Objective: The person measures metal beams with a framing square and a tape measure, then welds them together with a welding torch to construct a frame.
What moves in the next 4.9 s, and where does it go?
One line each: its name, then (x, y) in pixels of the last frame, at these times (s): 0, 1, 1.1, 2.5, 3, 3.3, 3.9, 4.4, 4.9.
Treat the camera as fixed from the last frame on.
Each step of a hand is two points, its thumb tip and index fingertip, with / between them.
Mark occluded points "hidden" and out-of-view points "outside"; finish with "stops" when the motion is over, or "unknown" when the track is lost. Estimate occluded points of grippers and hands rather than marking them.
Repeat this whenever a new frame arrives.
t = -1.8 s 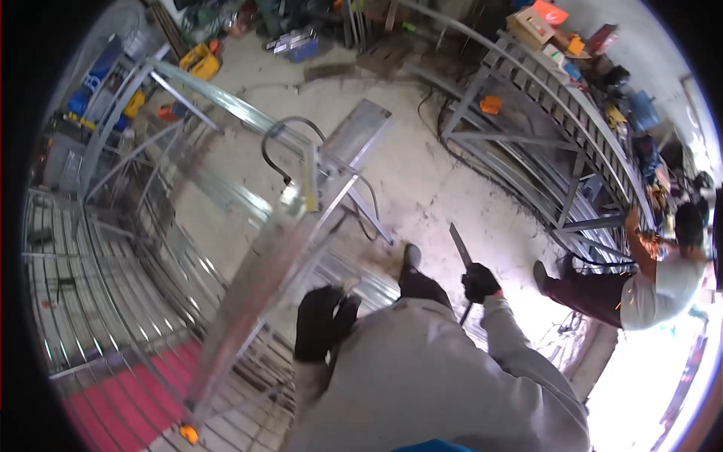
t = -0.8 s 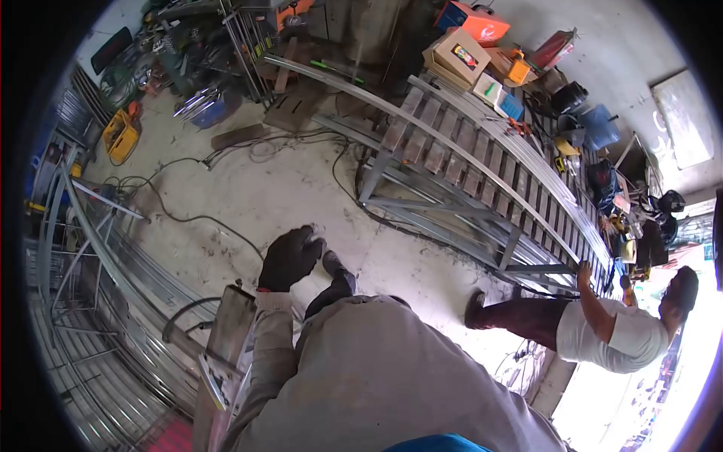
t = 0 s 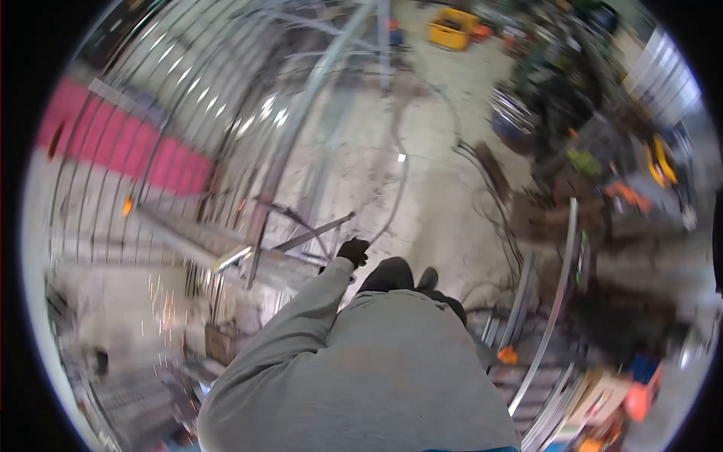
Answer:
black framing square: hidden (415, 166) (406, 165) hidden hidden hidden hidden (207, 381) (160, 378)
left hand: (368, 244)/(368, 248) (384, 304)/(388, 306) (387, 300)/(393, 302) (419, 334)/(418, 337) (414, 354)/(413, 355) (414, 359)/(417, 365) (320, 427)/(324, 424) (223, 395)/(233, 383) (157, 374)/(163, 374)
right hand: (477, 371)/(483, 364) (429, 187)/(421, 184) (425, 182)/(417, 180) (379, 195)/(375, 195) (373, 248)/(371, 244) (368, 266)/(367, 261) (309, 333)/(315, 329) (221, 385)/(221, 378) (190, 352)/(185, 338)

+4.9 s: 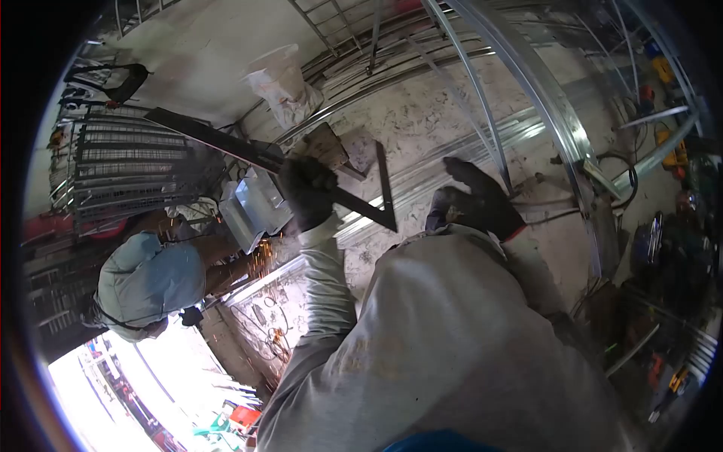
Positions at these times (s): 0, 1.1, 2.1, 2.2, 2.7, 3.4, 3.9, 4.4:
black framing square: (285, 169) outside outside outside outside outside outside outside
left hand: (285, 159)/(303, 168) (401, 20)/(400, 24) outside outside outside outside stops
right hand: (449, 194)/(449, 164) outside outside outside outside outside outside outside

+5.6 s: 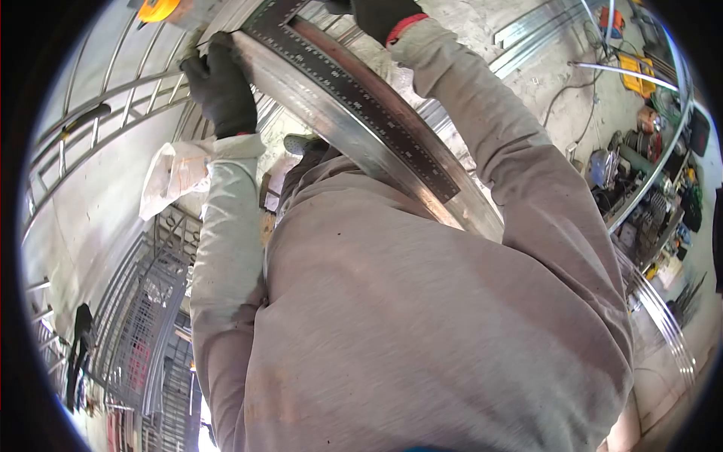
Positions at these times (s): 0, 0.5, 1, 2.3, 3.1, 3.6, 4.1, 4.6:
left hand: (219, 39)/(212, 39) (220, 33)/(208, 32) (219, 41)/(202, 32) (216, 44)/(204, 32) (221, 39)/(196, 31) (221, 35)/(205, 31) (218, 38)/(213, 37) (219, 35)/(212, 37)

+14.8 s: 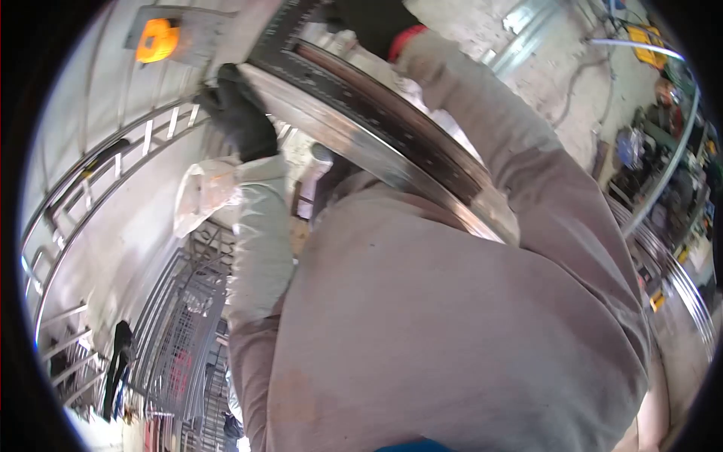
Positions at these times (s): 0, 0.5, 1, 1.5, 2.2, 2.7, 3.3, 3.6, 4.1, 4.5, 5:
black framing square: (277, 59) (344, 70) (492, 188) (573, 183) (328, 125) (297, 130) (298, 123) (298, 135) stops
welding torch with black cable: hidden hidden (571, 272) hidden hidden hidden hidden hidden (560, 204) (551, 190) (540, 201)
left hand: (222, 73)/(207, 75) (219, 69)/(214, 71) (235, 62)/(221, 59) (222, 63)/(214, 62) (221, 71)/(212, 68) (219, 69)/(210, 68) (231, 63)/(216, 64) (227, 63)/(223, 61) (215, 69)/(208, 72) (228, 80)/(208, 66) (223, 69)/(222, 73)
right hand: outside (400, 9)/(397, 5) (560, 181)/(546, 177) (594, 202)/(584, 196) (366, 34)/(368, 49) (317, 63)/(319, 72) (323, 66)/(350, 78) (522, 121)/(524, 110) (566, 204)/(577, 197) (545, 188)/(557, 182) (546, 205)/(552, 214)

